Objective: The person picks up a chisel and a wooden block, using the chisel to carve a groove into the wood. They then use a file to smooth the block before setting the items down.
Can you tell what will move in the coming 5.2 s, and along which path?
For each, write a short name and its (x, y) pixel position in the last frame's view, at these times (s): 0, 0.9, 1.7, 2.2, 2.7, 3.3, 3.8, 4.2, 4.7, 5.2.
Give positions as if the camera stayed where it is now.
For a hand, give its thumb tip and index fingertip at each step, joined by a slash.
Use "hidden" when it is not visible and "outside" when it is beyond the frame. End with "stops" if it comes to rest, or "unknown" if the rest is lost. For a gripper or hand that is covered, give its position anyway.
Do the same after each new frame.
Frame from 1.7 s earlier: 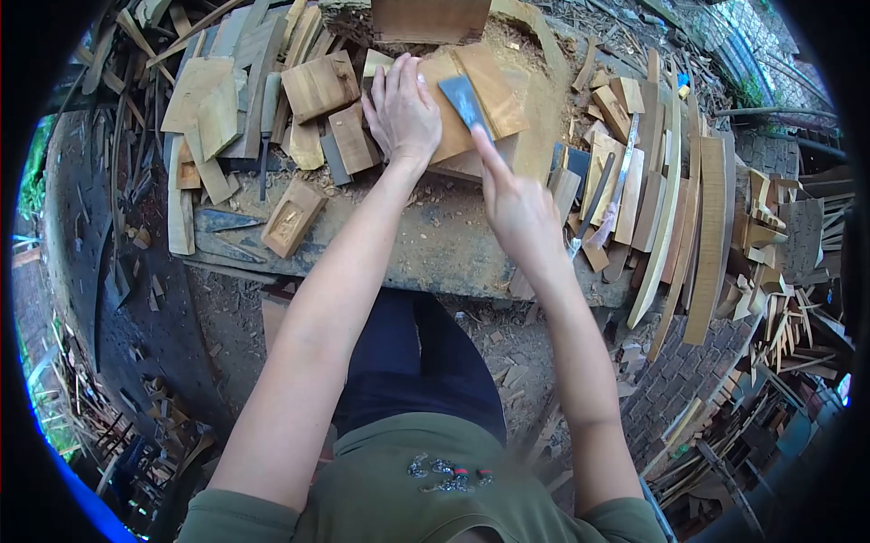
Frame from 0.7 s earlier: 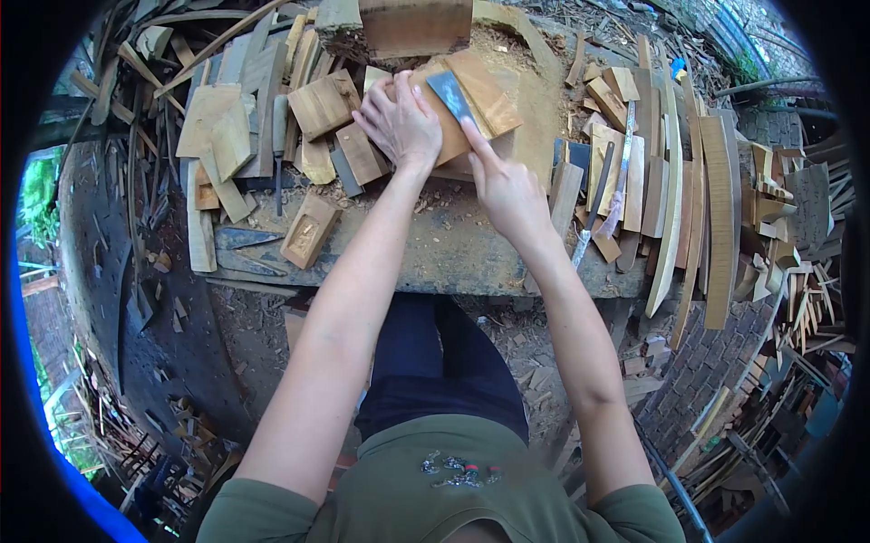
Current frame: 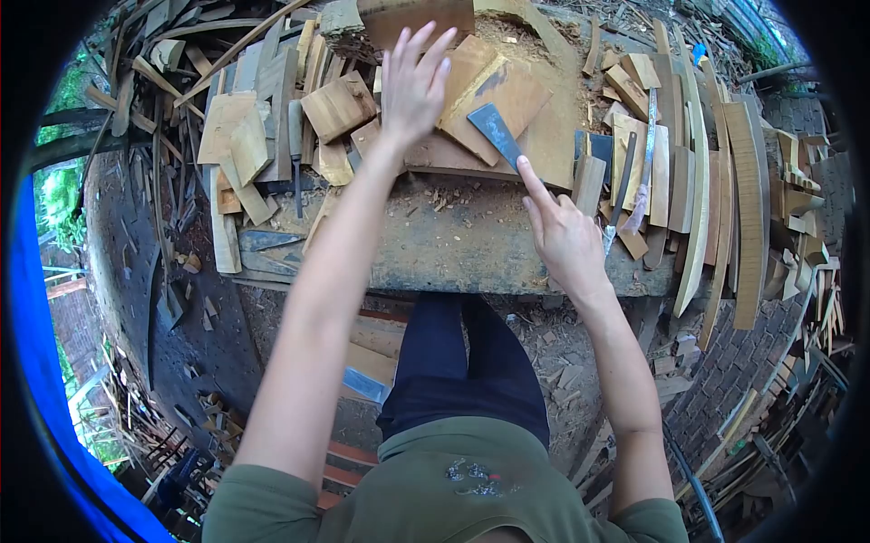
wide chisel with brown wooden handle: (530, 179) (511, 167) (515, 164) (564, 127) (630, 105) (573, 40) (544, 17) outside outside outside
square grooved wooden block: (492, 98) (484, 97) (480, 95) (476, 99) (466, 66) (468, 84) (437, 86) (440, 91) (444, 87) (425, 125)
left hand: (447, 60)/(452, 30) (449, 59)/(457, 34) (448, 60)/(459, 35) (482, 68)/(477, 36) (434, 53)/(431, 26) (445, 110)/(434, 81) (452, 126)/(433, 123) (464, 132)/(443, 129) (403, 68)/(407, 75) (419, 102)/(416, 95)
right hand: (529, 204)/(524, 161) (512, 187)/(492, 149) (517, 188)/(500, 144) (627, 145)/(642, 121) (737, 104)/(734, 95) (625, 11)/outside (634, 16)/outside outside outside outside

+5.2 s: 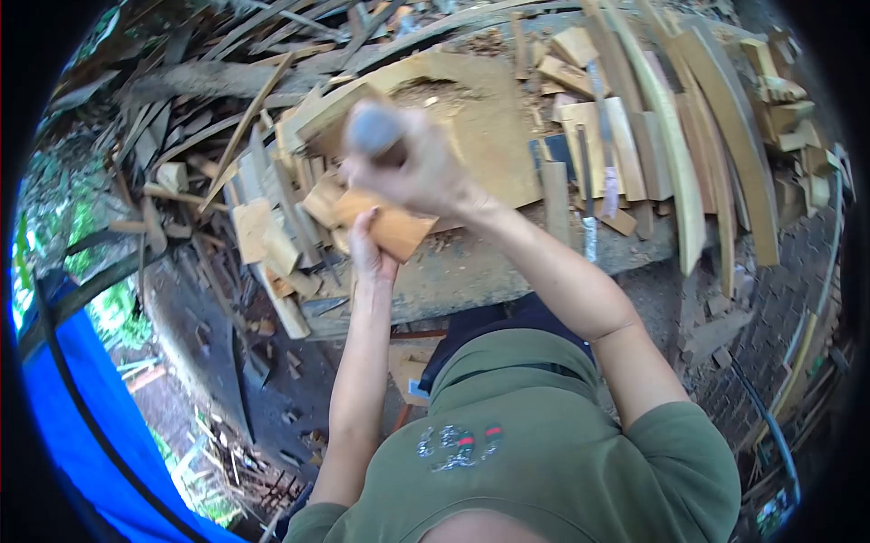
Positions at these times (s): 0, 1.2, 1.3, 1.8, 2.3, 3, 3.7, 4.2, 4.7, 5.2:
wide chisel with brown wooden handle: (372, 152) (614, 149) stops
square grooved wooden block: (386, 220) (432, 207) (426, 205) (428, 234) (428, 210) (425, 206) stops
metal file with white wrapped handle: hidden (586, 200) (597, 219) (556, 292) (456, 312) (434, 259) (435, 269) (420, 255) (429, 279) (432, 270)
left hand: (372, 209)/(372, 196) (427, 209)/(397, 163) (426, 217)/(403, 163) (427, 232)/(404, 207) (398, 213)/(398, 198) (385, 212)/(403, 201) (382, 203)/(396, 196) (383, 203)/(395, 197) (374, 210)/(388, 199) (374, 209)/(389, 200)
right hand: (337, 174)/(350, 156) (589, 245)/(594, 240) (594, 250)/(595, 247) (551, 291)/(558, 263) (474, 294)/(470, 271) (481, 295)/(461, 267) (472, 300)/(453, 275) (461, 277)/(444, 251) (478, 309)/(462, 283) (470, 297)/(453, 273)

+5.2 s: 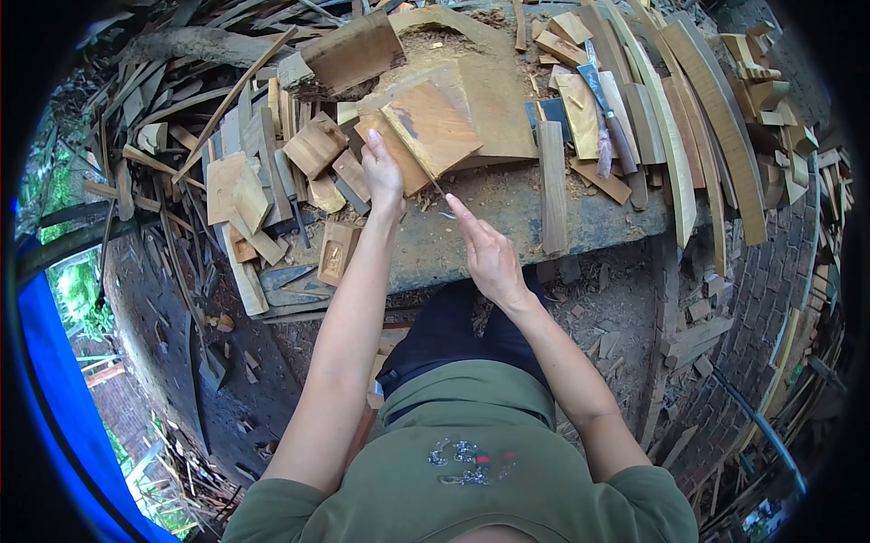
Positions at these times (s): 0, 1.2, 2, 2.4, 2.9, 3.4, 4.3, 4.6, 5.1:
square grooved wooden block: (419, 136) (417, 136) (414, 134) (415, 136) (417, 135) (435, 189) (408, 147) stops
metal file with white wrapped handle: (432, 176) (416, 155) (423, 168) (419, 161) (407, 141) (510, 123) (436, 162) (426, 144) (430, 146)
left hand: (367, 130)/(381, 137) (371, 132)/(382, 144) (364, 128)/(378, 138) (365, 132)/(383, 139) (367, 132)/(383, 138) (369, 119)/(414, 140) (372, 102)/(381, 107) (375, 110)/(383, 114) (378, 109)/(384, 114)
right hand: (467, 233)/(452, 194) (461, 215)/(434, 180) (468, 226)/(447, 188) (464, 217)/(440, 182) (449, 193)/(427, 162) (487, 156)/(488, 152) (475, 210)/(486, 212) (460, 189)/(472, 191) (469, 191)/(474, 187)

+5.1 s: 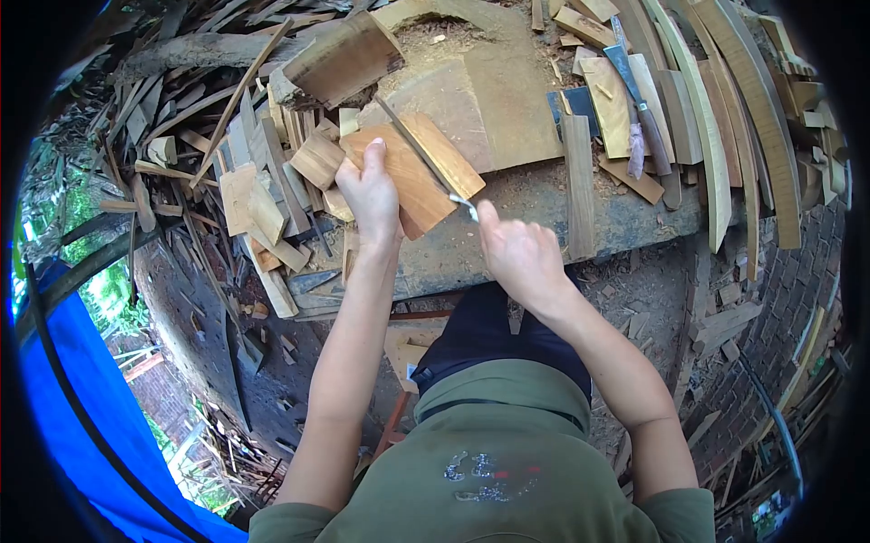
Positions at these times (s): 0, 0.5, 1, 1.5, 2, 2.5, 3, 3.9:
metal file with white wrapped handle: (438, 171) (443, 162) (460, 195) (435, 167) (446, 174) (448, 168) (440, 174) (440, 175)
right hand: (484, 220)/(489, 215) (502, 216)/(493, 184) (507, 254)/(478, 200) (489, 232)/(451, 180) (506, 240)/(462, 190) (490, 222)/(493, 196) (480, 221)/(495, 222) (496, 229)/(498, 222)

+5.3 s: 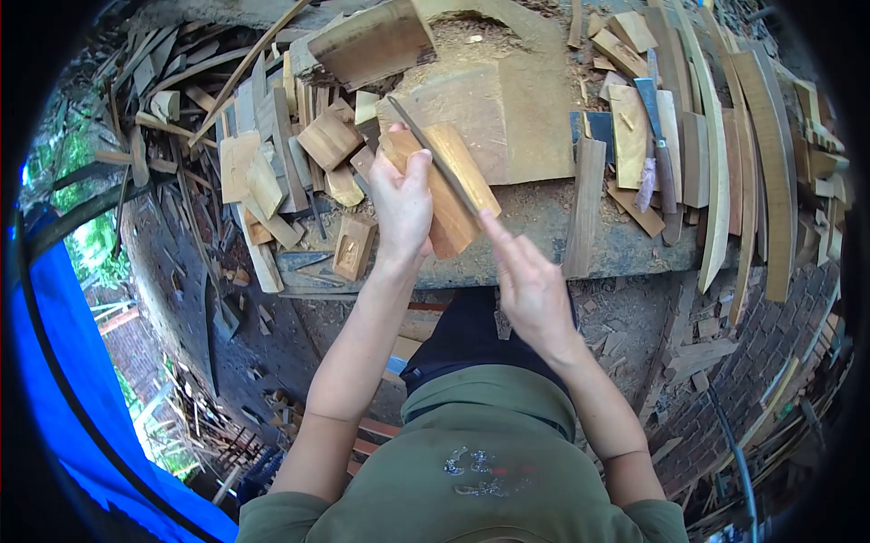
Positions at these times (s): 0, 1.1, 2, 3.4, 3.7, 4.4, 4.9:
metal file with white wrapped handle: (453, 182) (464, 167) (450, 184) (449, 195) (447, 172) (453, 161) (510, 160)
left hand: (421, 148)/(412, 123) (410, 151)/(404, 128) (401, 152)/(395, 134) (405, 169)/(403, 156) (409, 167)/(410, 156) (409, 154)/(412, 149) (408, 172)/(405, 159)
right hand: (502, 256)/(491, 208) (492, 223)/(484, 187) (485, 243)/(470, 205) (511, 255)/(513, 252) (498, 229)/(502, 224) (503, 220)/(504, 208) (515, 225)/(524, 222)

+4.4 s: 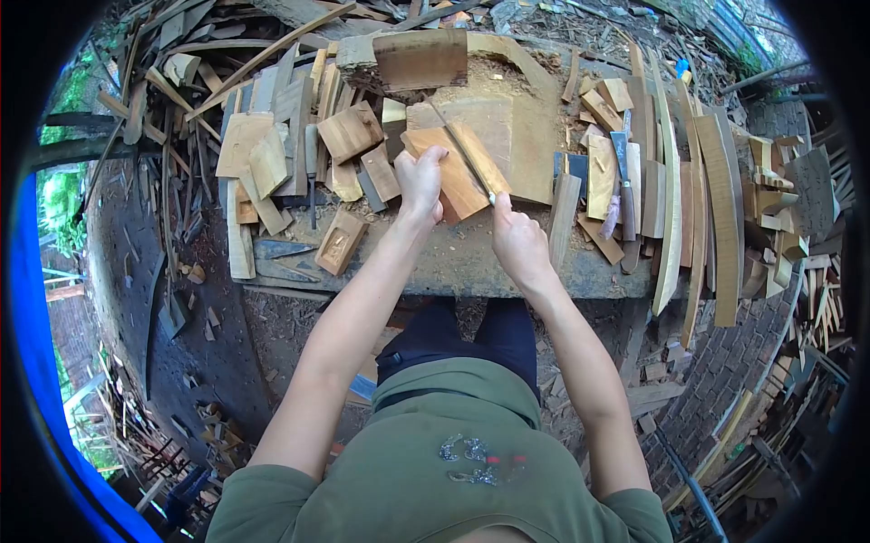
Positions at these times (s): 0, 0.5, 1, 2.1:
square grooved wooden block: (457, 170) (452, 182) (481, 221) (447, 152)
metal file with white wrapped handle: (470, 163) (520, 165) (563, 200) (541, 185)
left hand: (442, 146)/(441, 145) (438, 160)/(433, 152) (448, 203)/(453, 190) (428, 145)/(412, 125)
right hand: (504, 217)/(505, 207) (519, 214)/(521, 219) (537, 216)/(532, 219) (544, 206)/(557, 192)

